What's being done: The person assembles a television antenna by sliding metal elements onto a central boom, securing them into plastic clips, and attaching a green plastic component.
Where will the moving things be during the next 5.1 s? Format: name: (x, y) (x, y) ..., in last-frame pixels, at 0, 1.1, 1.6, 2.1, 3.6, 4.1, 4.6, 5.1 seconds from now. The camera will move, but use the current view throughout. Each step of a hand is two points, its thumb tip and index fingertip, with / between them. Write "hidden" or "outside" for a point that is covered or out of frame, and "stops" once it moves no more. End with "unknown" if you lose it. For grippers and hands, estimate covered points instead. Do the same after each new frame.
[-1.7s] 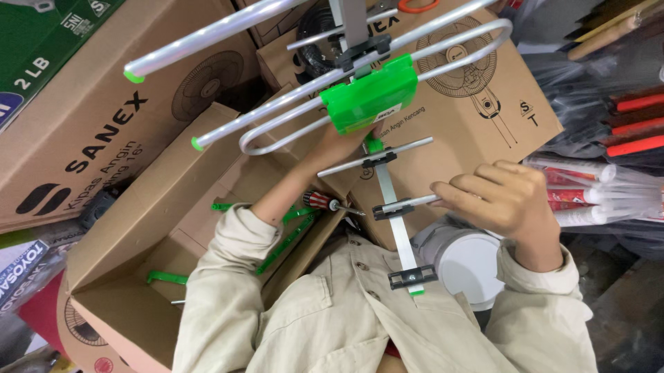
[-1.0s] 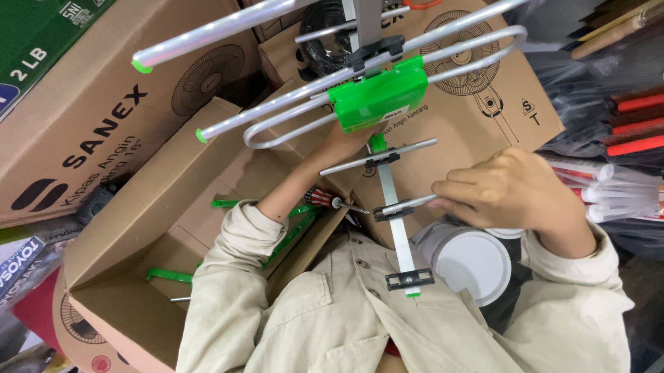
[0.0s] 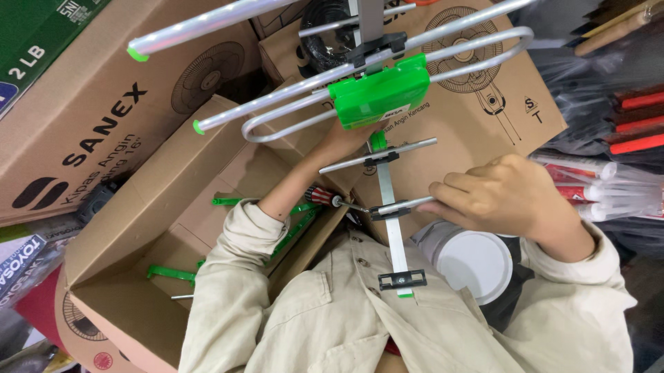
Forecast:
TV antenna with green housing: (381, 92) (380, 88) (390, 81) (386, 88) (394, 90) (382, 95) (369, 92) (371, 93)
short aluminium rod: (445, 197) (461, 188) (441, 198) (442, 204) (483, 182) (488, 167) (487, 158) (484, 164)
left hand: (386, 118)/(385, 111) (382, 113)/(383, 115) (403, 102)/(404, 81) (398, 103)/(398, 84) (398, 106)/(399, 93) (386, 112)/(388, 103) (382, 109)/(383, 109) (384, 109)/(384, 113)
right hand: (426, 205)/(452, 195) (458, 207)/(444, 184) (449, 203)/(424, 191) (444, 214)/(426, 199) (458, 208)/(449, 184) (442, 218)/(447, 176) (404, 210)/(476, 160) (396, 194)/(444, 176)

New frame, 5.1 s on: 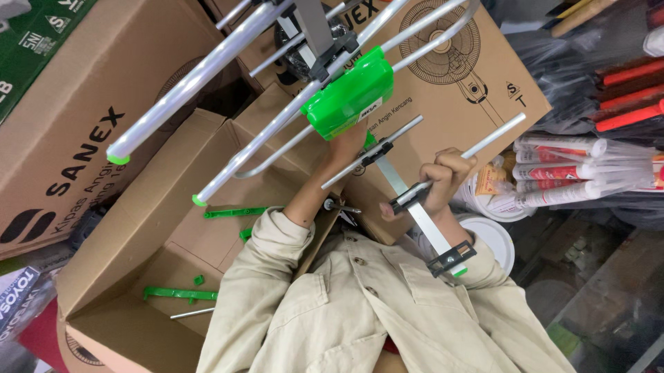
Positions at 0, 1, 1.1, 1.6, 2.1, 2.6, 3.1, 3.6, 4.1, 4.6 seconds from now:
left hand: (364, 109)/(365, 114) (364, 109)/(365, 115) (364, 109)/(365, 115) (364, 106)/(365, 108) (364, 107)/(364, 107) (360, 113)/(361, 101) (372, 186)/(401, 152) (402, 175)/(402, 160) (390, 185)/(393, 172) (382, 180)/(393, 167)
right hand: (377, 196)/(425, 174) (501, 143)/(504, 101) (496, 152)/(486, 112) (477, 166)/(465, 160) (448, 178)/(440, 158) (453, 174)/(433, 170) (449, 166)/(436, 157) (453, 166)/(451, 158) (501, 144)/(490, 105) (490, 139)/(480, 138)

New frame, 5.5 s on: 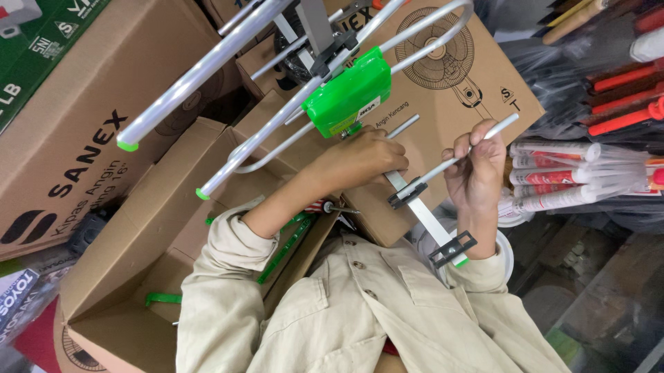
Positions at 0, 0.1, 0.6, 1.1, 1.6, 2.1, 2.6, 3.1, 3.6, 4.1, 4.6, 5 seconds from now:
left hand: (382, 183)/(396, 170) (381, 183)/(396, 171) (384, 180)/(393, 171) (383, 183)/(394, 170) (387, 177)/(394, 168) (387, 179)/(394, 168) (387, 179)/(401, 169) (395, 179)/(403, 168) (393, 181)/(400, 169) (394, 180)/(402, 167) (393, 175)/(404, 167) (397, 174)/(399, 165)
right hand: (487, 142)/(478, 140) (486, 143)/(477, 139) (485, 138)/(474, 137) (471, 148)/(463, 140) (467, 150)/(462, 148) (463, 151)/(457, 146) (466, 158)/(460, 150) (463, 156)/(471, 148) (456, 164)/(468, 152) (465, 165)/(472, 154) (451, 167)/(460, 154) (443, 169)/(457, 149)

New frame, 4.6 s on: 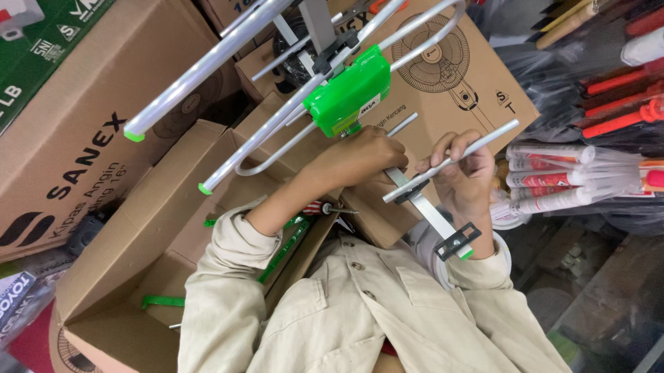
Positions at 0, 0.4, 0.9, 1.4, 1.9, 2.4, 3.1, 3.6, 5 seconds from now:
short aluminium rod: (451, 161) (444, 163) (437, 167) (428, 172) (427, 172) (424, 176) (423, 178) (427, 179) (420, 178)
left hand: (389, 176)/(401, 168) (394, 175)/(395, 166) (393, 179)/(401, 168) (388, 184)/(394, 170) (378, 188)/(394, 162) (393, 210)/(376, 194) (391, 201)/(376, 200) (390, 200)/(373, 199) (394, 203)/(402, 171)
right hand: (446, 167)/(456, 154) (439, 170)/(452, 149) (436, 173)/(450, 157) (421, 193)/(444, 165) (422, 188)/(443, 166) (419, 191)/(439, 168) (419, 195)/(437, 171) (418, 199)/(436, 174) (413, 201)/(492, 129)

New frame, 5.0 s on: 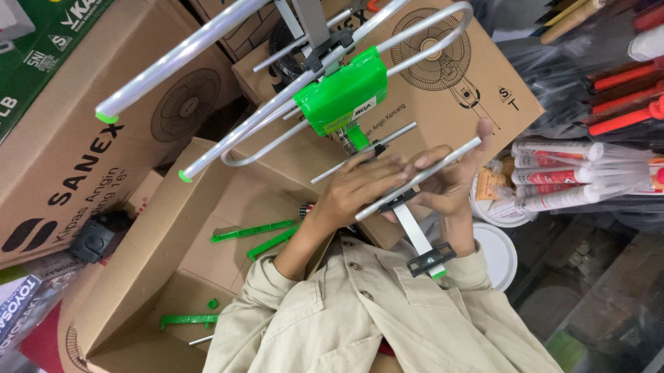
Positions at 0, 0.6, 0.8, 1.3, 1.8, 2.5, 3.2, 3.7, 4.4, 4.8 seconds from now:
short aluminium rod: (418, 179) (412, 186) (414, 187) (416, 192) (414, 189) (401, 198) (395, 198) (396, 201) (391, 203) (397, 200)
left hand: (393, 205)/(400, 173) (382, 211)/(388, 181) (390, 198)/(395, 181) (393, 204)/(398, 182) (390, 199)/(399, 182) (387, 203)/(397, 187) stops
right hand: (412, 203)/(491, 130) (404, 196)/(408, 171) (404, 194)/(414, 172) (408, 193)/(418, 177) (436, 185)/(429, 172) (425, 196)/(418, 187) (419, 199)/(413, 181) (429, 195)/(419, 179) (426, 194)/(421, 190) (433, 189)/(426, 177)

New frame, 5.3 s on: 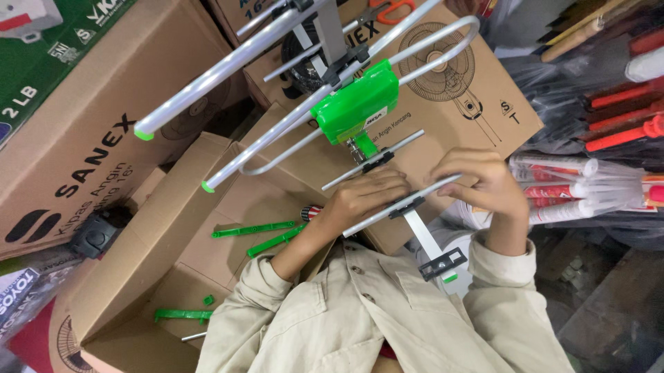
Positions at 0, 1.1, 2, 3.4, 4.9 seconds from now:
TV antenna with green housing: (356, 103) (359, 104) (369, 108) (366, 94) (361, 86)
short aluminium rod: (405, 202) (407, 199) (419, 194) (432, 174) (440, 173)
short aluminium rod: (197, 336) (197, 336) (197, 336) (239, 312) (445, 193)
left hand: (396, 203)/(403, 187) (350, 205)/(384, 183) (297, 188)/(296, 150) (242, 331)/(247, 302) (429, 207)/(446, 186)
right hand: (440, 191)/(435, 177) (427, 250)/(422, 222) (449, 245)/(441, 217) (474, 210)/(459, 184) (431, 247)/(498, 205)

